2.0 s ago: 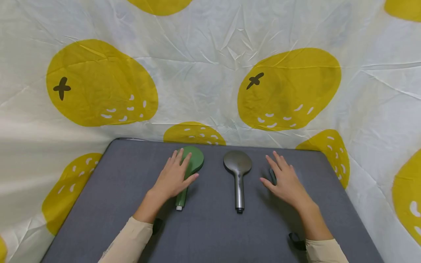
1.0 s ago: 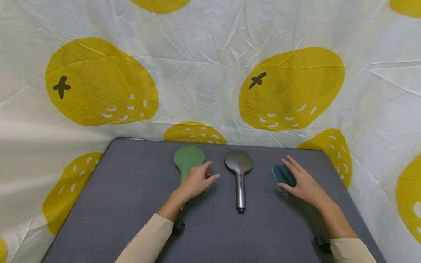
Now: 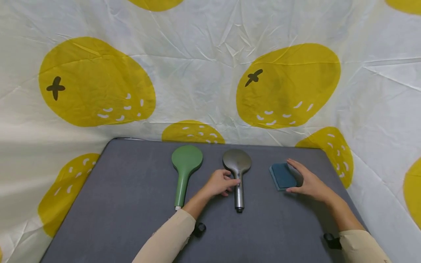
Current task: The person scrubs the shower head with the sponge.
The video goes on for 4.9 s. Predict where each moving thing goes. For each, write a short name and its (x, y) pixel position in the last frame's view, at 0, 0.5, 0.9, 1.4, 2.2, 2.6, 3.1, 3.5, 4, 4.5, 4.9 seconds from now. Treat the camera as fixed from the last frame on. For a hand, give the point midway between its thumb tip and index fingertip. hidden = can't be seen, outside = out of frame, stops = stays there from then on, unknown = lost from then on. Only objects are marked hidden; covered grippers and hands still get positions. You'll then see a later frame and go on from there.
silver-gray shower head: (237, 169) (238, 168) (236, 169) (235, 168) (236, 168) (236, 168) (236, 166) (233, 163) (232, 153) (224, 149) (220, 151)
blue sponge: (283, 176) (283, 176) (283, 176) (283, 176) (280, 173) (280, 174) (282, 173) (282, 179) (282, 178) (275, 171) (267, 173)
left hand: (240, 178) (243, 181) (241, 182) (240, 182) (240, 181) (239, 181) (240, 178) (238, 177) (236, 171) (227, 169) (222, 172)
right hand: (292, 176) (294, 175) (292, 175) (291, 172) (288, 175) (287, 176) (288, 176) (291, 179) (289, 177) (282, 169) (274, 165)

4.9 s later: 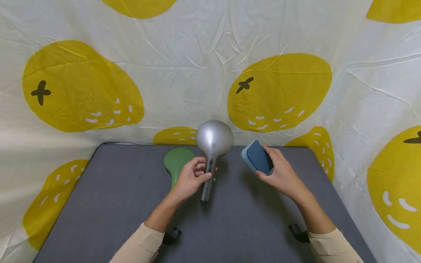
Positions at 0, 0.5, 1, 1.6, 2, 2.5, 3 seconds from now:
silver-gray shower head: (212, 148) (213, 151) (211, 149) (213, 149) (216, 151) (218, 152) (220, 153)
blue sponge: (258, 159) (244, 153) (227, 154) (221, 155) (218, 151) (220, 131) (223, 125)
right hand: (265, 159) (253, 155) (236, 156) (228, 159) (225, 155) (226, 133) (229, 128)

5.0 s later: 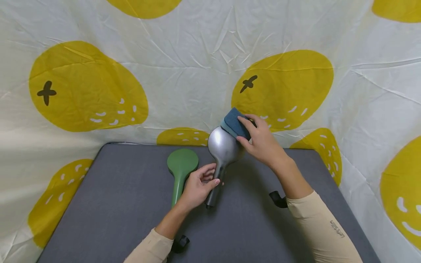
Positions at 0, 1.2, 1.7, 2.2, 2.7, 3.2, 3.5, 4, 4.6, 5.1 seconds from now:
silver-gray shower head: (223, 154) (217, 149) (217, 148) (215, 149) (216, 148) (217, 147) (220, 147) (224, 147) (221, 146) (224, 149)
blue sponge: (237, 125) (233, 140) (243, 126) (232, 144) (223, 154) (235, 137) (243, 127) (252, 127) (250, 145) (253, 137)
left hand: (223, 173) (221, 169) (219, 167) (218, 165) (221, 164) (223, 165) (223, 165) (223, 165) (217, 163) (216, 167)
right hand: (242, 129) (238, 146) (248, 131) (237, 151) (228, 161) (241, 144) (250, 133) (259, 130) (258, 148) (264, 139)

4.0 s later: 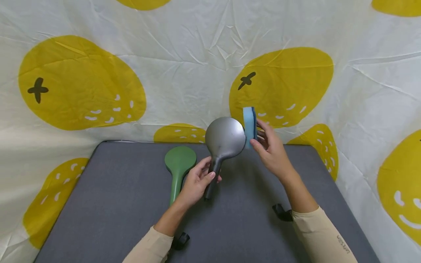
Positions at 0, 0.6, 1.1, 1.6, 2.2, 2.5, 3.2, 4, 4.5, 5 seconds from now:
silver-gray shower head: (222, 148) (218, 146) (221, 149) (224, 156) (222, 158) (222, 159) (222, 160) (226, 152) (226, 145) (222, 140)
blue sponge: (250, 127) (248, 145) (251, 138) (243, 134) (236, 135) (246, 133) (231, 142) (233, 134) (232, 138) (237, 133)
left hand: (220, 165) (214, 164) (212, 167) (213, 170) (212, 169) (213, 170) (218, 165) (221, 161) (222, 157) (221, 154)
right hand: (257, 130) (256, 149) (262, 140) (251, 135) (239, 143) (249, 139) (231, 151) (234, 143) (234, 148) (239, 143)

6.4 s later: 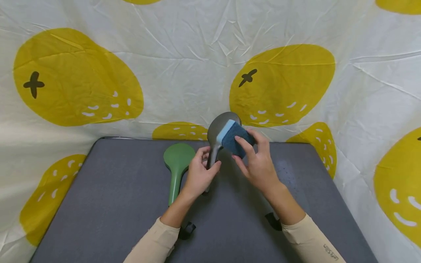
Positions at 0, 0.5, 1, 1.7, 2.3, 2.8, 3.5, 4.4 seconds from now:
silver-gray shower head: (216, 140) (221, 141) (223, 146) (231, 151) (230, 146) (228, 147) (229, 149) (220, 138)
blue sponge: (235, 138) (228, 142) (232, 129) (240, 118) (224, 140) (225, 141) (242, 121) (227, 151)
left hand: (221, 154) (223, 156) (225, 164) (229, 166) (230, 165) (229, 165) (228, 166) (224, 162)
right hand: (239, 147) (232, 151) (235, 137) (242, 126) (229, 150) (229, 150) (244, 130) (232, 160)

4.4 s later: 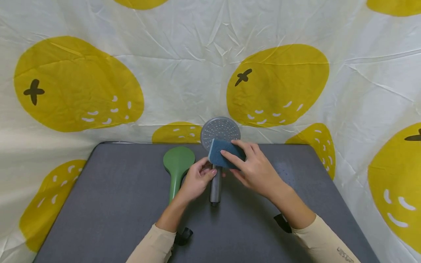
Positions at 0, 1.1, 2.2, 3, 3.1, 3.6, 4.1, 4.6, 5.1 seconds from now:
silver-gray shower head: (219, 141) (215, 143) (213, 141) (213, 138) (211, 138) (211, 140) (212, 140) (207, 144) (209, 143)
blue sponge: (226, 154) (234, 137) (232, 139) (222, 154) (223, 153) (237, 130) (233, 141) (227, 153) (235, 140)
left hand: (223, 165) (222, 163) (220, 161) (218, 160) (217, 161) (218, 160) (219, 161) (215, 159) (213, 151)
right hand: (230, 163) (238, 147) (236, 146) (225, 164) (227, 162) (243, 138) (239, 150) (235, 161) (241, 148)

